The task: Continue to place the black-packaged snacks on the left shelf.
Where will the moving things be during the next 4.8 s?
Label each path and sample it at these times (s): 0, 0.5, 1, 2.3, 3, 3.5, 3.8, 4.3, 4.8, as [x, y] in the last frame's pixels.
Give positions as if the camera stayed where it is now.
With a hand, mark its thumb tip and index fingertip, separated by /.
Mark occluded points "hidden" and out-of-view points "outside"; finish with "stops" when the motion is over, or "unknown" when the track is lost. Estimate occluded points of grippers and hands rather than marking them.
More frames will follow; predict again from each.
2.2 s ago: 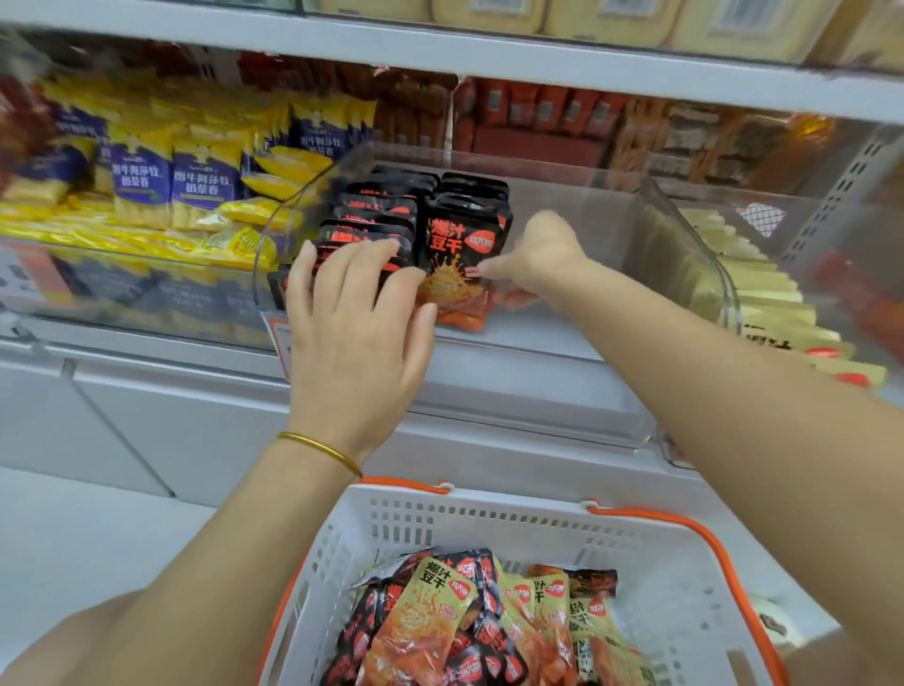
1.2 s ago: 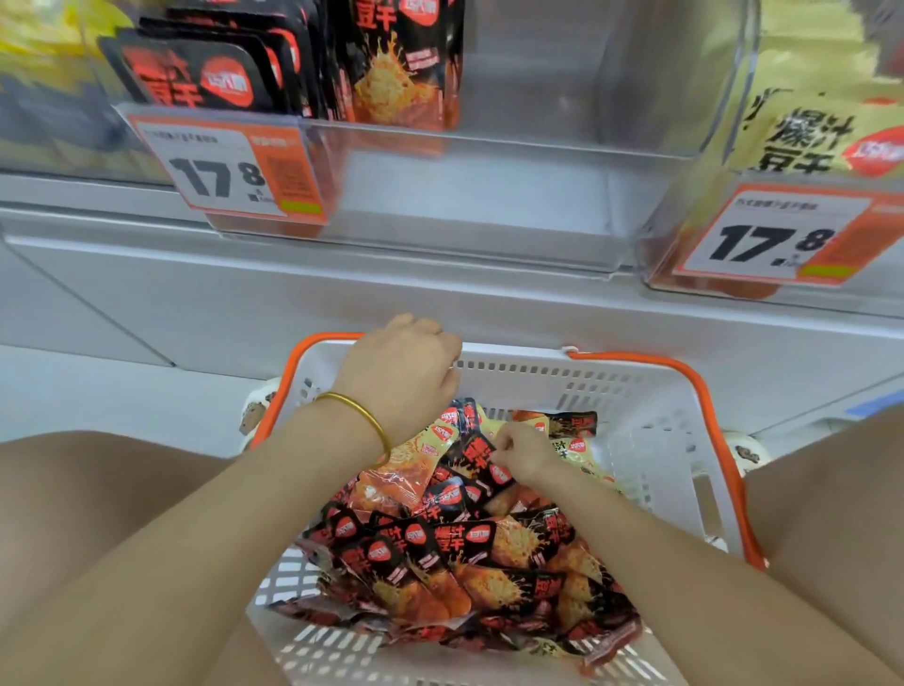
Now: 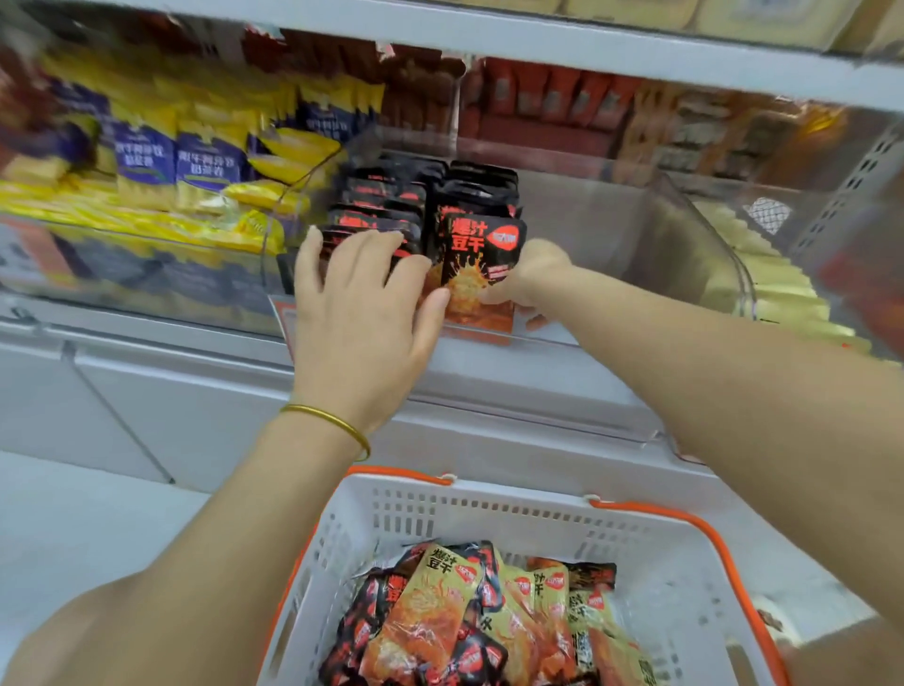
black snack packet: [477, 273] [460, 258] [490, 280] [490, 280] hidden hidden hidden hidden hidden
black snack packet: hidden hidden hidden [560, 450] [467, 259] [459, 263] stops
left hand: [435, 288]/[416, 277] [432, 290]/[414, 279] [510, 450]/[503, 448] [527, 365]/[529, 349] [442, 297]/[420, 288] [440, 296]/[423, 278] [475, 376]/[480, 346] [479, 504]/[471, 480] [490, 525]/[484, 505]
right hand: [470, 297]/[496, 287] [457, 289]/[476, 287] [543, 453]/[561, 457] [569, 459]/[569, 445] [460, 287]/[480, 293] [485, 284]/[507, 279] [539, 314]/[573, 319] [488, 654]/[502, 637] [505, 615]/[512, 618]

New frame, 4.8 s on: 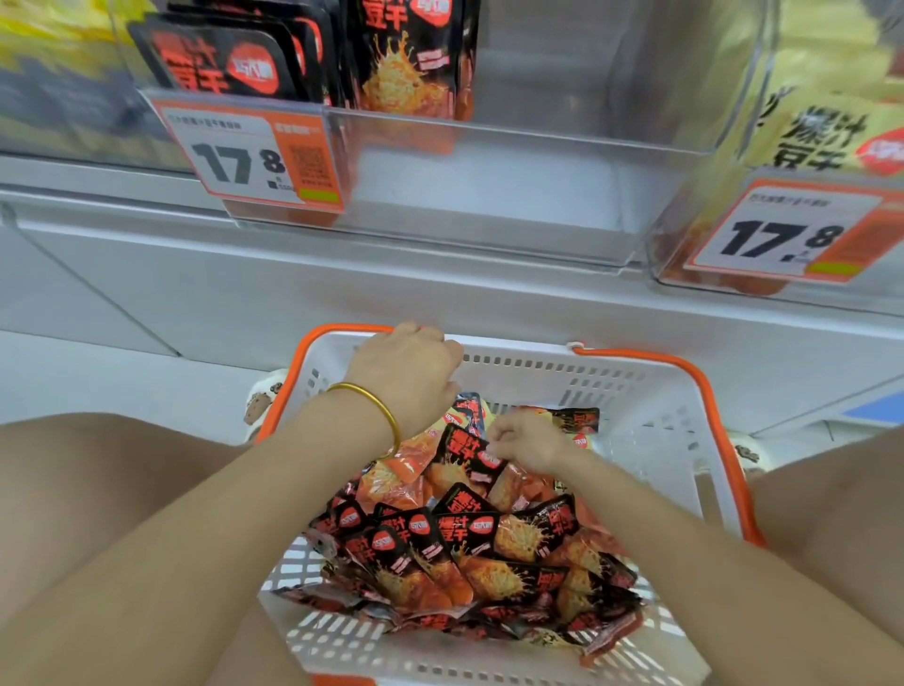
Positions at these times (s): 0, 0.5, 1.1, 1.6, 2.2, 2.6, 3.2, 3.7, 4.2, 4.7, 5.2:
black snack packet: [460, 470] [512, 330] [419, 73] [395, 59] [401, 65] [401, 65] [401, 65] hidden hidden hidden hidden
black snack packet: hidden [467, 512] [467, 512] [467, 512] [467, 512] [468, 484] [512, 346] [410, 29] [398, 58] [400, 72] [400, 72]
left hand: [456, 368]/[454, 351] [499, 304]/[472, 279] [348, 72]/[338, 66] [344, 68]/[338, 66] [465, 369]/[462, 361] [474, 382]/[478, 363] [502, 317]/[518, 297] [344, 87]/[332, 67] [339, 80]/[334, 89] [395, 174]/[392, 157] [443, 396]/[431, 363]
right hand: [486, 452]/[490, 453] [531, 330]/[522, 308] [425, 108]/[451, 91] [414, 97]/[443, 98] [502, 437]/[507, 444] [474, 474]/[483, 471] [523, 334]/[514, 317] [414, 70]/[434, 30] [407, 92]/[437, 103] [469, 108]/[519, 84] [478, 420]/[483, 428]

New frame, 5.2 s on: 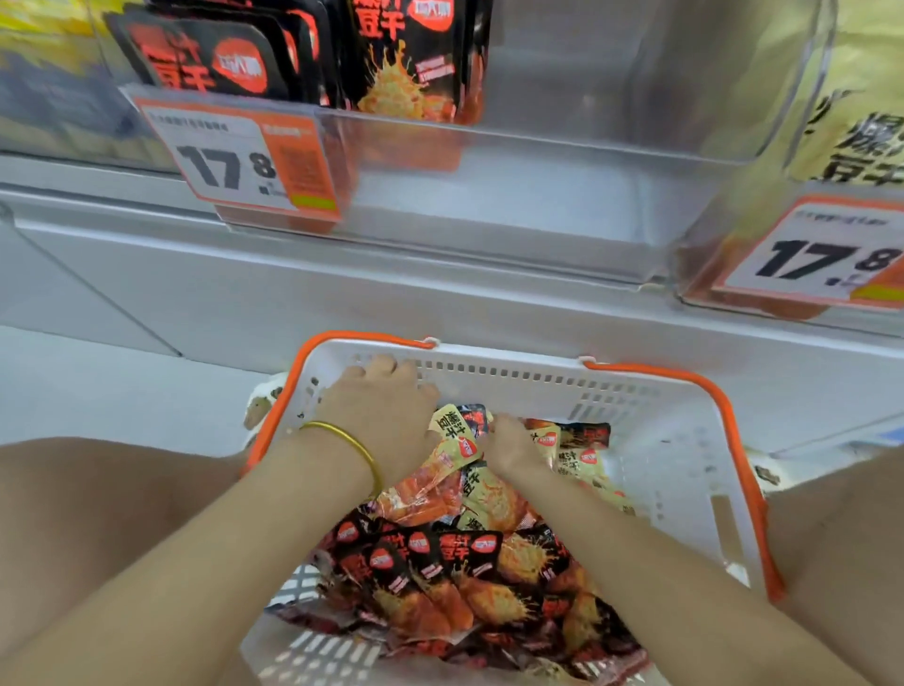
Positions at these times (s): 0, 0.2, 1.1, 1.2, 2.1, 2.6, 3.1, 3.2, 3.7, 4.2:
black snack packet: hidden [471, 420] [497, 252] [502, 53] [401, 67] [402, 80] [402, 80] [402, 80] [402, 80] hidden
black snack packet: hidden hidden hidden hidden hidden [455, 452] [462, 447] [486, 465] [487, 392] [417, 43]
left hand: [443, 416]/[432, 378] [453, 436]/[444, 399] [464, 191]/[457, 192] [396, 31]/[393, 15] [324, 71]/[319, 52] [432, 359]/[422, 350] [469, 361]/[466, 334] [472, 367]/[469, 338] [490, 332]/[484, 323] [326, 92]/[314, 50]
right hand: [482, 434]/[486, 442] [477, 426]/[486, 432] [520, 254]/[500, 234] [516, 79]/[515, 47] [408, 90]/[458, 69] [480, 379]/[481, 386] [484, 452]/[492, 451] [490, 446]/[500, 439] [516, 365]/[512, 345] [438, 116]/[444, 67]

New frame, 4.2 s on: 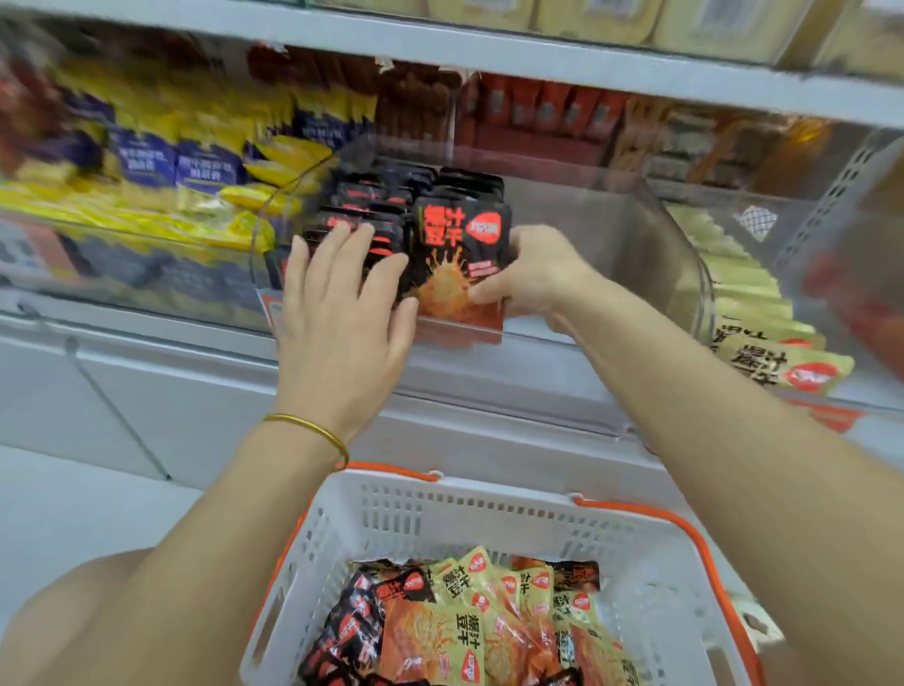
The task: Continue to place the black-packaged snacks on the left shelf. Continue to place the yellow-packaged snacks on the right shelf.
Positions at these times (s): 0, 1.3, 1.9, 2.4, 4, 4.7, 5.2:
black snack packet: [460, 269] [439, 283] stops
yellow snack packet: [432, 644] [432, 644] [466, 581] [730, 506] [728, 254] [757, 243] [757, 243]
yellow snack packet: [605, 661] [605, 661] [605, 661] [605, 661] [605, 661] [605, 661] outside
left hand: [404, 299]/[393, 269] [456, 517]/[445, 511] [493, 518]/[493, 479] [703, 443]/[708, 435] [829, 316]/[791, 316] [632, 521]/[625, 512] [579, 558]/[563, 560]
right hand: [469, 308]/[475, 280] [493, 569]/[505, 583] [492, 563]/[513, 559] [712, 506]/[697, 452] [736, 259]/[763, 249] [730, 505]/[771, 525] [630, 659]/[587, 626]

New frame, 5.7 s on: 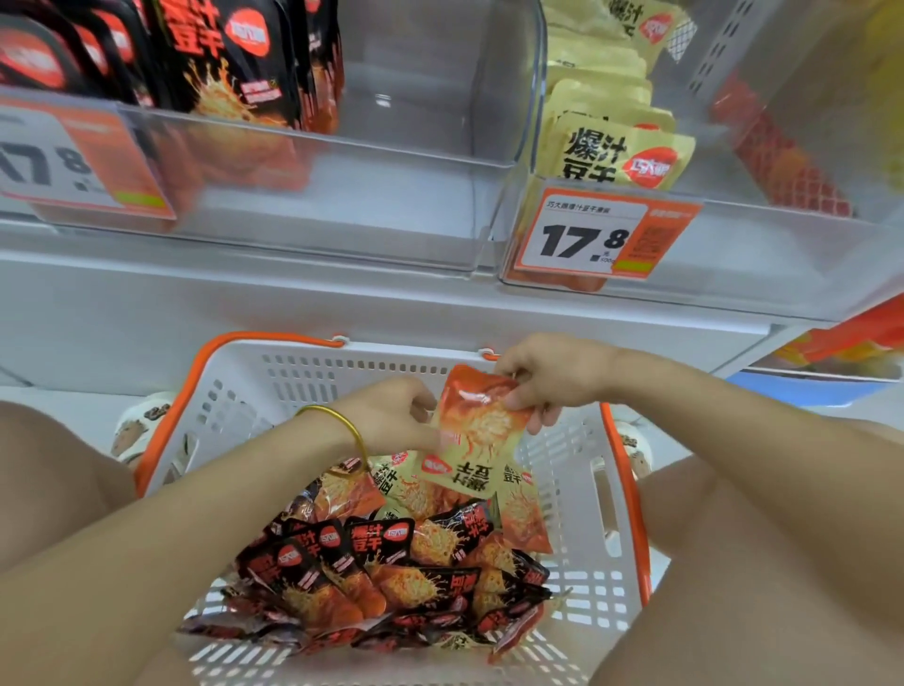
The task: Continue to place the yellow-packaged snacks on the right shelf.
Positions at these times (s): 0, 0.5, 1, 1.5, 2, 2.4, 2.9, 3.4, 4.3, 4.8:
yellow snack packet: [476, 430] [476, 453] [760, 181] [648, 108] [622, 59] [641, 36] [641, 36] [641, 36] hidden hidden
yellow snack packet: hidden hidden hidden hidden hidden hidden [479, 460] [625, 269] [618, 73] [649, 43]
left hand: [451, 442]/[436, 412] [443, 452]/[433, 445] [592, 34]/[605, 28] [670, 44]/[631, 53] [673, 33]/[632, 62] [502, 291]/[509, 288] [450, 403]/[457, 384] [618, 243]/[620, 235] [672, 36]/[635, 54] [591, 175]/[596, 169]
right hand: [505, 403]/[510, 404] [467, 433]/[451, 399] [794, 163]/[715, 143] [644, 82]/[675, 61] [625, 60]/[678, 43] [574, 315]/[593, 313] [492, 426]/[490, 417] [640, 316]/[613, 258] [623, 102]/[634, 107] [718, 164]/[744, 170]

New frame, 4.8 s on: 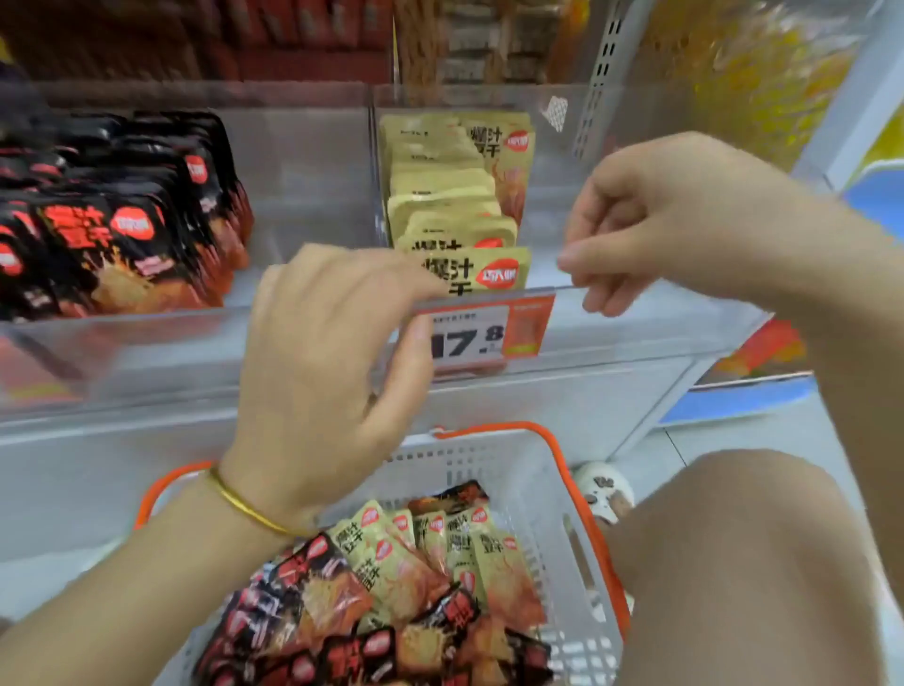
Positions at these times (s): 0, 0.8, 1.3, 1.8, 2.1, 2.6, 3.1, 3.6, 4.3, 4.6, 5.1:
yellow snack packet: hidden [465, 548] [441, 563] [574, 302] [567, 190] [507, 177] [501, 170] stops
yellow snack packet: hidden hidden hidden hidden hidden hidden hidden [461, 563] [431, 536] [430, 532] [642, 169]
left hand: [421, 327]/[437, 309] [392, 528]/[401, 525] [441, 546]/[427, 534] [486, 248]/[490, 259] [469, 177]/[458, 161] [467, 185]/[442, 215] [459, 158]/[445, 194] [379, 501]/[398, 497] [359, 506]/[365, 482] [413, 503]/[398, 492] [490, 177]/[476, 138]
right hand: [544, 281]/[566, 283] [510, 544]/[501, 546] [437, 511]/[446, 489] [625, 266]/[606, 237] [547, 203]/[571, 178] [514, 179]/[541, 161] [521, 171]/[552, 163] [456, 520]/[462, 527] [428, 499]/[442, 502] [441, 491]/[447, 489] [636, 179]/[638, 176]

